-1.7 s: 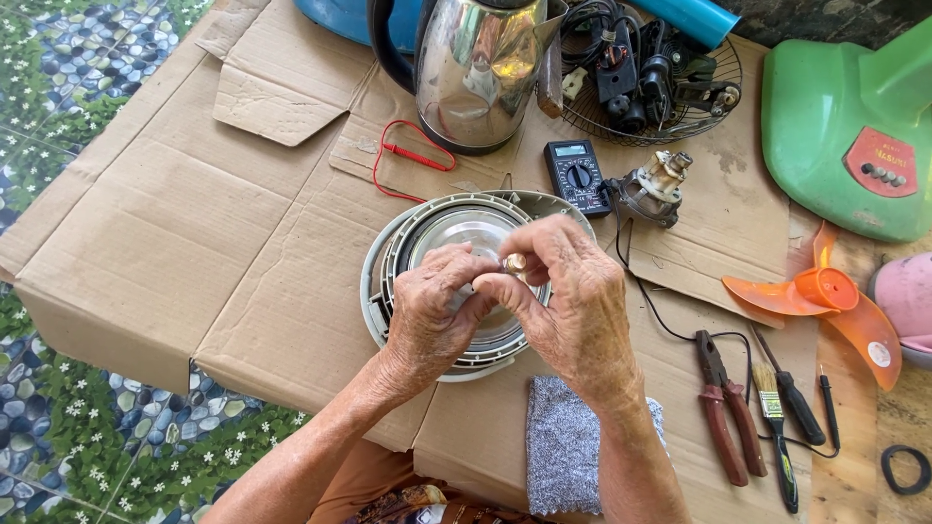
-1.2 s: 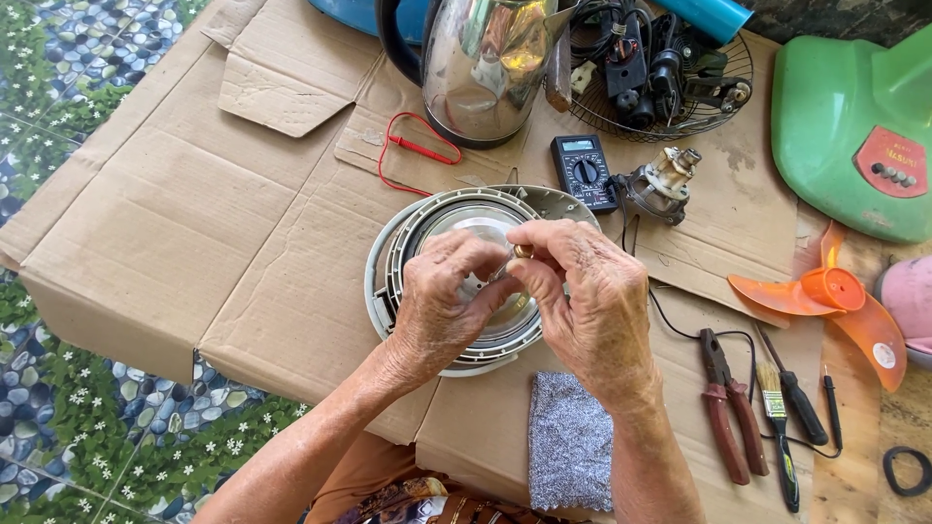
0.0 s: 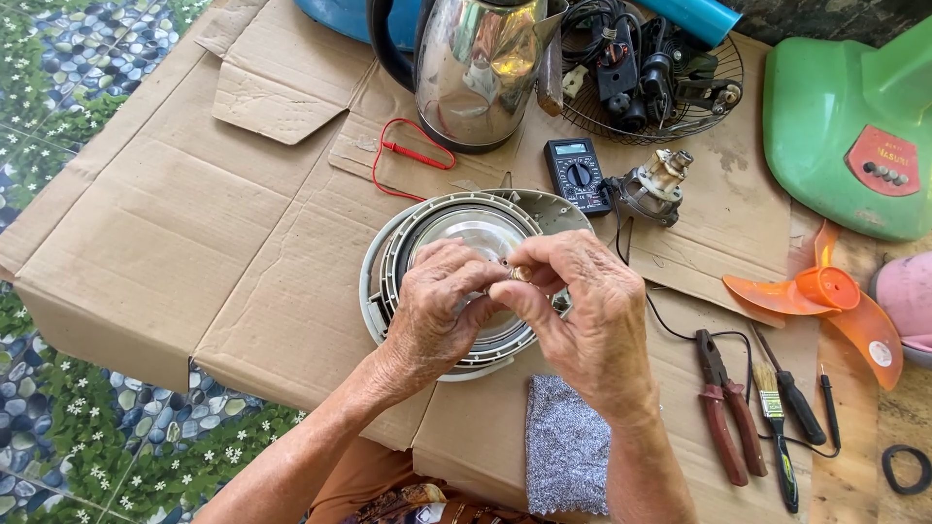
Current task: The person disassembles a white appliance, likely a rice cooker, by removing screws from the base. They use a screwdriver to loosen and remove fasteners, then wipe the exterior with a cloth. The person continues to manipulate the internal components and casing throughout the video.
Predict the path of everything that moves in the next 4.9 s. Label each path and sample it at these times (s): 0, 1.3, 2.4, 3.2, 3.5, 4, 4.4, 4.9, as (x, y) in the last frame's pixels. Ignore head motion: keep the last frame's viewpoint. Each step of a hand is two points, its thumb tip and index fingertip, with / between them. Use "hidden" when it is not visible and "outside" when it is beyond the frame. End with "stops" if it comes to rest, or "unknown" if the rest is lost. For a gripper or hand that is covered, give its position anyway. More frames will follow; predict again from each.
clear-handled tester screwdriver: (510, 278) (508, 281) (497, 290) (501, 294) (504, 290) (488, 295) (490, 292) (491, 286)
left hand: (521, 298)/(513, 279) (510, 297)/(511, 271) (506, 304)/(503, 284) (508, 315)/(503, 286) (508, 314)/(501, 292) (502, 312)/(500, 290) (502, 312)/(495, 295) (494, 308)/(492, 284)
right hand: (490, 280)/(507, 258) (515, 282)/(507, 262) (499, 295)/(494, 266) (488, 307)/(482, 264) (481, 302)/(502, 269) (482, 303)/(483, 275) (494, 313)/(468, 287) (479, 315)/(470, 263)

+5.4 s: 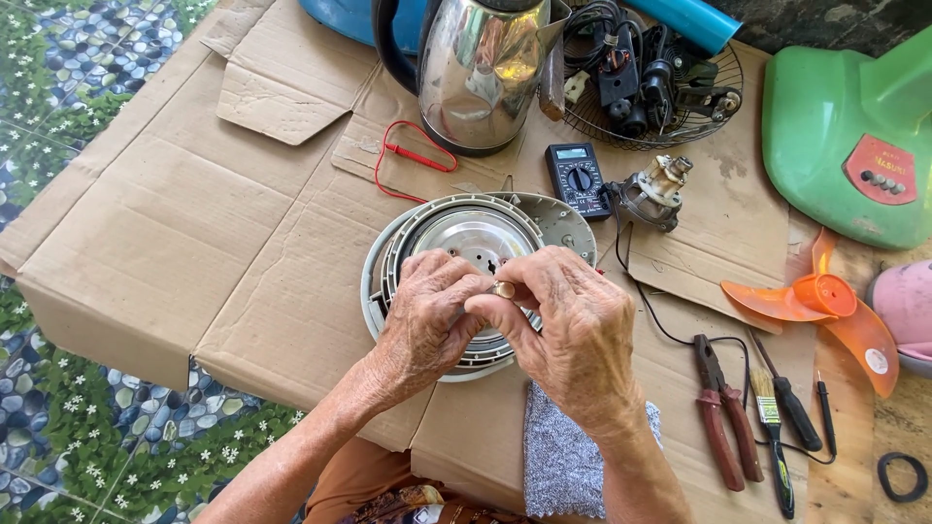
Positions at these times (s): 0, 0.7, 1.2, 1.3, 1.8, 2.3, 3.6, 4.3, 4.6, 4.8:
left hand: (500, 311)/(497, 294) (509, 312)/(506, 291) (514, 311)/(506, 290) (510, 319)/(507, 290) (507, 312)/(509, 289) (513, 317)/(514, 298) (514, 314)/(507, 275) (521, 325)/(499, 293) (514, 323)/(511, 273) (516, 315)/(502, 287)
right hand: (466, 301)/(498, 283) (471, 308)/(498, 277) (477, 308)/(504, 279) (479, 319)/(495, 263) (491, 318)/(507, 261) (500, 327)/(498, 278) (506, 292)/(499, 263) (483, 316)/(503, 270) (501, 294)/(506, 263) (489, 305)/(517, 274)

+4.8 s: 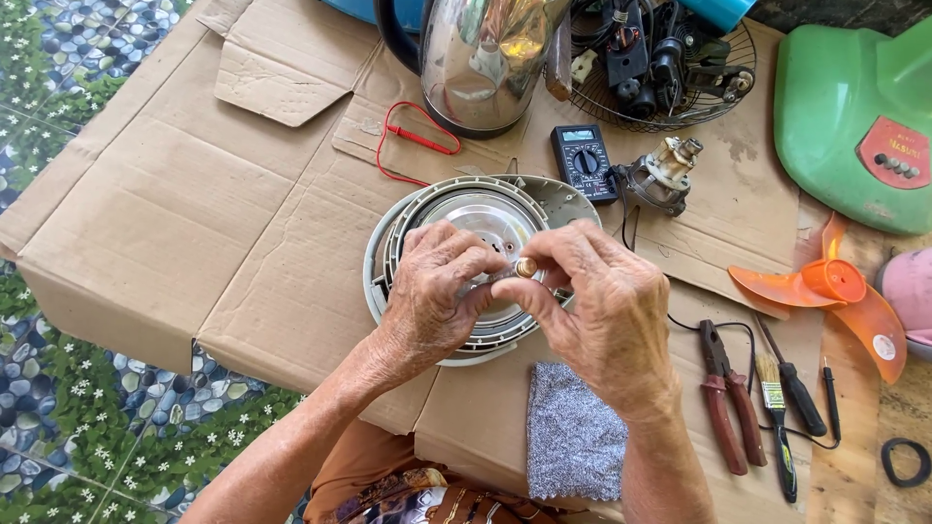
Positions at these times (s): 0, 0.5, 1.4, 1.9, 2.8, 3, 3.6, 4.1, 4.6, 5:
white appliance lid with metal inner plate: (478, 269) (478, 269) (478, 269) (478, 269) (478, 269) (478, 269) (480, 273) (484, 273) (447, 251) (442, 251)
clear-handled tester screwdriver: (513, 272) (508, 282) (514, 280) (513, 288) (513, 294) (523, 288) (623, 287) (595, 304) (555, 275) (546, 286)
left hand: (519, 298)/(505, 270) (519, 304)/(505, 281) (528, 308)/(502, 275) (524, 308)/(514, 276) (512, 305)/(523, 286) (435, 258)/(436, 218) (368, 280)/(366, 261) (376, 268)/(375, 255) (346, 242)/(328, 227) (348, 232)/(324, 216)
right hand: (492, 287)/(521, 255) (483, 304)/(520, 269) (498, 296)/(526, 267) (516, 302)/(519, 266) (516, 304)/(513, 286) (526, 299)/(538, 266) (700, 279)/(667, 273) (645, 279)/(618, 280) (603, 255)/(579, 258) (602, 249)/(571, 251)

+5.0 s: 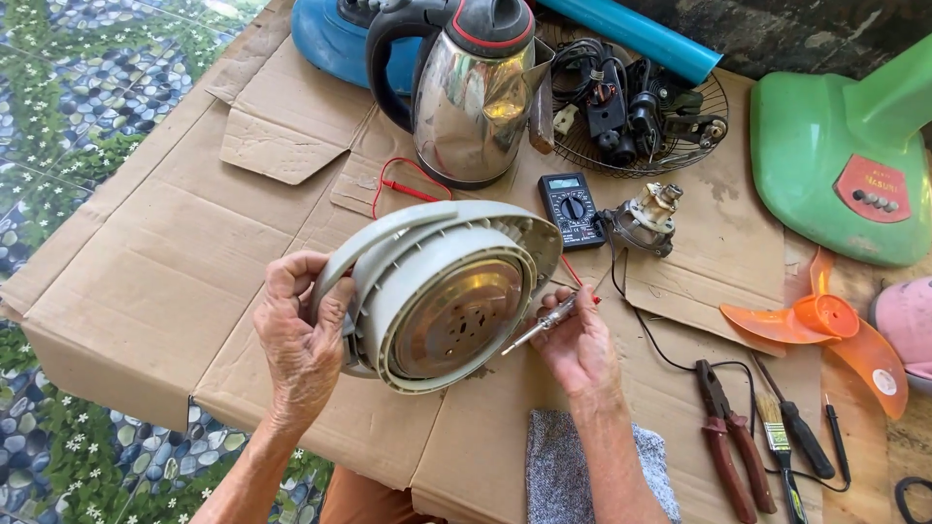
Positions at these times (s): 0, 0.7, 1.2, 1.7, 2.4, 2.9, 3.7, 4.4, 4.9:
white appliance lid with metal inner plate: (437, 294) (442, 292) (462, 301) (471, 300) (472, 302) (473, 303) (462, 311) (446, 336) (427, 326)
clear-handled tester screwdriver: (543, 323) (541, 353) (514, 390) (534, 413) (515, 421) (520, 423) (559, 391) (616, 406) (507, 346)
left hand: (349, 277)/(327, 263) (388, 290)/(364, 261) (457, 343)/(396, 279) (478, 353)/(431, 298) (475, 352)/(428, 299) (478, 357)/(428, 303) (425, 348)/(401, 306) (395, 417)/(371, 378) (387, 382)/(355, 354)
right hand: (596, 286)/(566, 289) (604, 359)/(591, 350) (533, 435)/(547, 413) (546, 453)/(563, 435) (538, 455)/(541, 438) (542, 455)/(543, 437) (578, 427)/(560, 408) (605, 434)/(586, 439) (517, 376)/(499, 375)

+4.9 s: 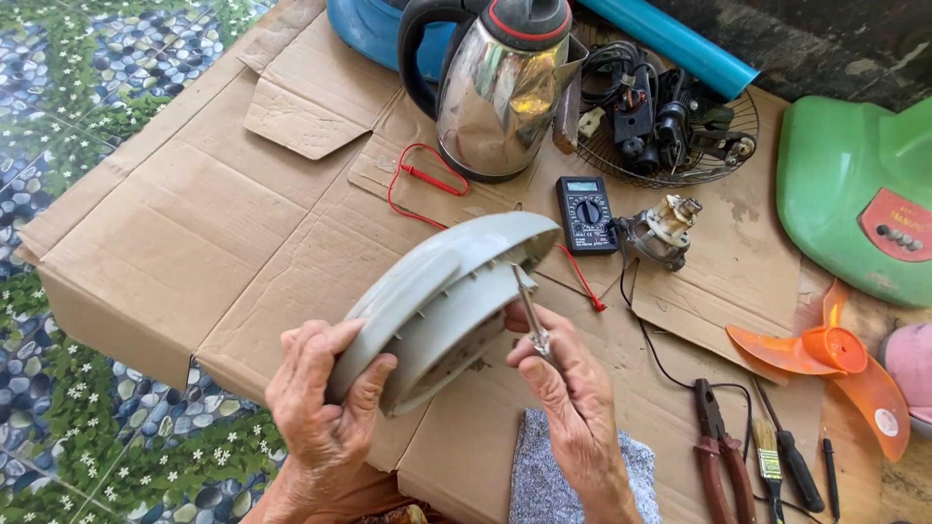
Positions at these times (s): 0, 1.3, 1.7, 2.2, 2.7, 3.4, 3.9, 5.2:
white appliance lid with metal inner plate: (440, 306) (478, 308) stops
clear-handled tester screwdriver: (534, 323) (655, 363) (658, 375) stops
blue-gray cloth: (582, 477) (582, 477) (567, 478) (487, 372) (498, 302) (444, 269) (460, 206) (523, 346)
left hand: (394, 357)/(365, 327) (541, 424)/(553, 407) (488, 491)/(502, 490) (460, 438)/(450, 405) (452, 436)/(440, 404) (450, 427)/(444, 406) (455, 433)/(446, 408) (456, 426)/(445, 404)
right hand: (526, 364)/(507, 362) (660, 386)/(671, 368) (563, 497)/(576, 481) (507, 373)/(509, 346) (522, 307)/(534, 288) (451, 266)/(465, 245) (480, 189)/(486, 182) (544, 375)/(548, 336)

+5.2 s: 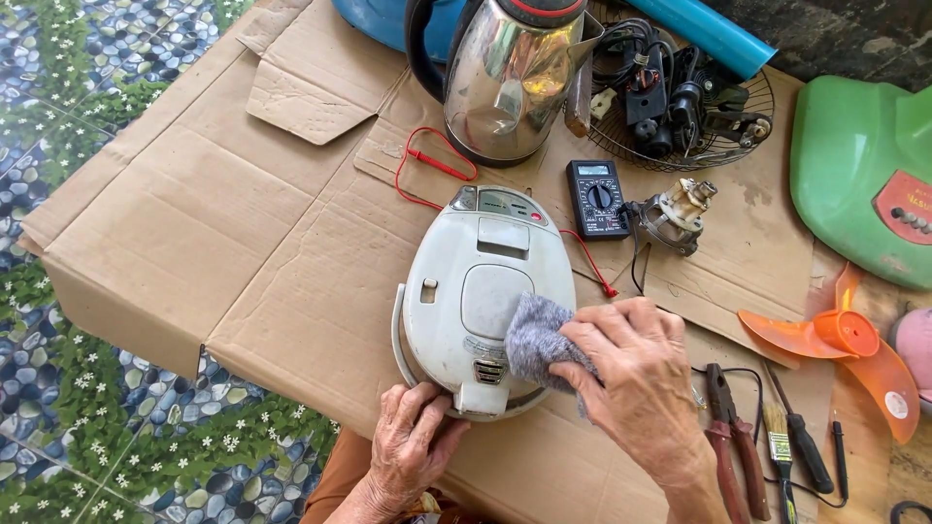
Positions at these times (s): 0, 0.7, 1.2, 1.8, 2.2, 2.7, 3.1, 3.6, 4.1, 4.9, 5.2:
white appliance lid with metal inner plate: (486, 297) (486, 297) (491, 300) (489, 311) (493, 314) (484, 316) (473, 320) (461, 335) (467, 350) (477, 324) (487, 318)
blue-gray cloth: (546, 344) (628, 429) (618, 438) stops
left hand: (464, 418)/(453, 397) (406, 383)/(392, 352) (396, 316)/(405, 287) (527, 481)/(501, 390) (435, 422)/(443, 395) (361, 323)/(363, 294) (358, 343)/(349, 305) (362, 388)/(344, 338) (364, 415)/(353, 371) (414, 389)/(390, 336) (456, 383)/(418, 315)
right hand: (555, 368)/(560, 328) (641, 434)/(628, 405) (572, 354)/(576, 323) (549, 231)/(535, 219) (581, 247)/(571, 237) (606, 266)/(593, 266) (595, 276)/(582, 271) (602, 289)/(579, 283) (617, 320)/(587, 300) (591, 269)/(555, 273) (581, 270)/(558, 275)

